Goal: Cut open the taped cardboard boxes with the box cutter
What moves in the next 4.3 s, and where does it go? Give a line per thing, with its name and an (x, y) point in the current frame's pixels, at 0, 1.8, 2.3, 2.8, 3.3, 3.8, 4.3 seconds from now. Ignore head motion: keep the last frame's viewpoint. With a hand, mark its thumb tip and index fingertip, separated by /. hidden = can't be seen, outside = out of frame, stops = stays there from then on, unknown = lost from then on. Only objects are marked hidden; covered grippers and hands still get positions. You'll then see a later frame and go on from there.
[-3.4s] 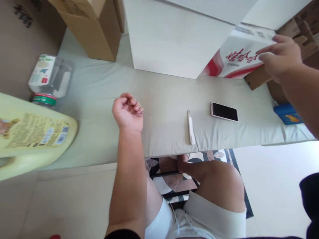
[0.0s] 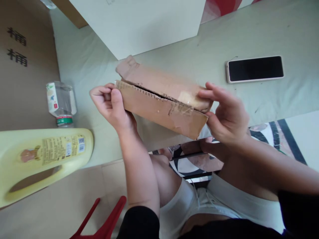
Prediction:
brown cardboard box with pale tape patch: (162, 100) (166, 100) (139, 83) (142, 55) (157, 55) (146, 58) (161, 79)
left hand: (115, 88)/(111, 95) (122, 99)/(127, 86) unknown

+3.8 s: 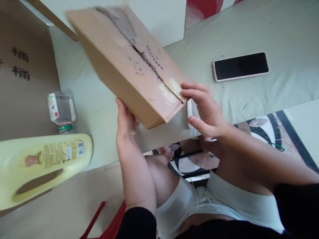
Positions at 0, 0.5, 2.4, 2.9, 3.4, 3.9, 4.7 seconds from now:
brown cardboard box with pale tape patch: (132, 66) (147, 86) (150, 85) stops
white box cutter: (191, 110) (191, 110) (213, 90) (175, 152) (174, 152) (173, 138) (173, 143)
left hand: (113, 95)/(136, 96) (121, 96)/(112, 86) (143, 104)/(152, 96) (139, 104)/(150, 95) stops
right hand: (187, 123)/(178, 92) (179, 132)/(168, 115) (215, 111)/(211, 105) (175, 148)/(158, 145) (162, 151)/(157, 135) (167, 134)/(159, 131) (164, 137)/(157, 127)

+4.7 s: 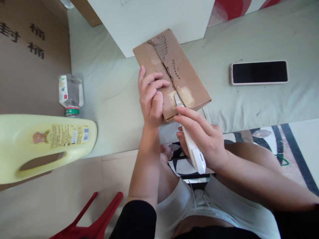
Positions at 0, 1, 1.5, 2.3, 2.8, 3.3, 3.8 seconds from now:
brown cardboard box with pale tape patch: (172, 74) (172, 76) (172, 75) (172, 74) (172, 74) (172, 72) (152, 65)
white box cutter: (190, 136) (194, 144) (196, 143) (205, 146) (225, 146) (206, 115) (198, 103)
left hand: (159, 93)/(168, 87) (159, 93)/(170, 87) (159, 93)/(171, 86) (160, 90)/(169, 86) (160, 92)/(164, 86) (189, 105)/(172, 85) (131, 93)/(125, 82)
right hand: (179, 130)/(174, 119) (181, 139)/(179, 125) (183, 139)/(182, 124) (188, 139)/(185, 125) (201, 135)/(195, 121) unknown

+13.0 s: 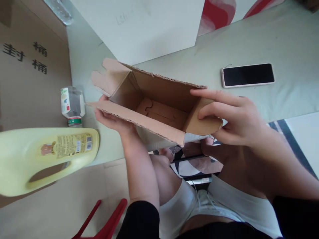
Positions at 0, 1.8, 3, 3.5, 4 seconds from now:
brown cardboard box with clear tape: (155, 106) (159, 107) (164, 82) (167, 93) (155, 101)
right hand: (210, 123)/(202, 120) (198, 117)/(184, 104) (190, 121)/(181, 95) (192, 116)/(181, 98) (192, 108)/(190, 95)

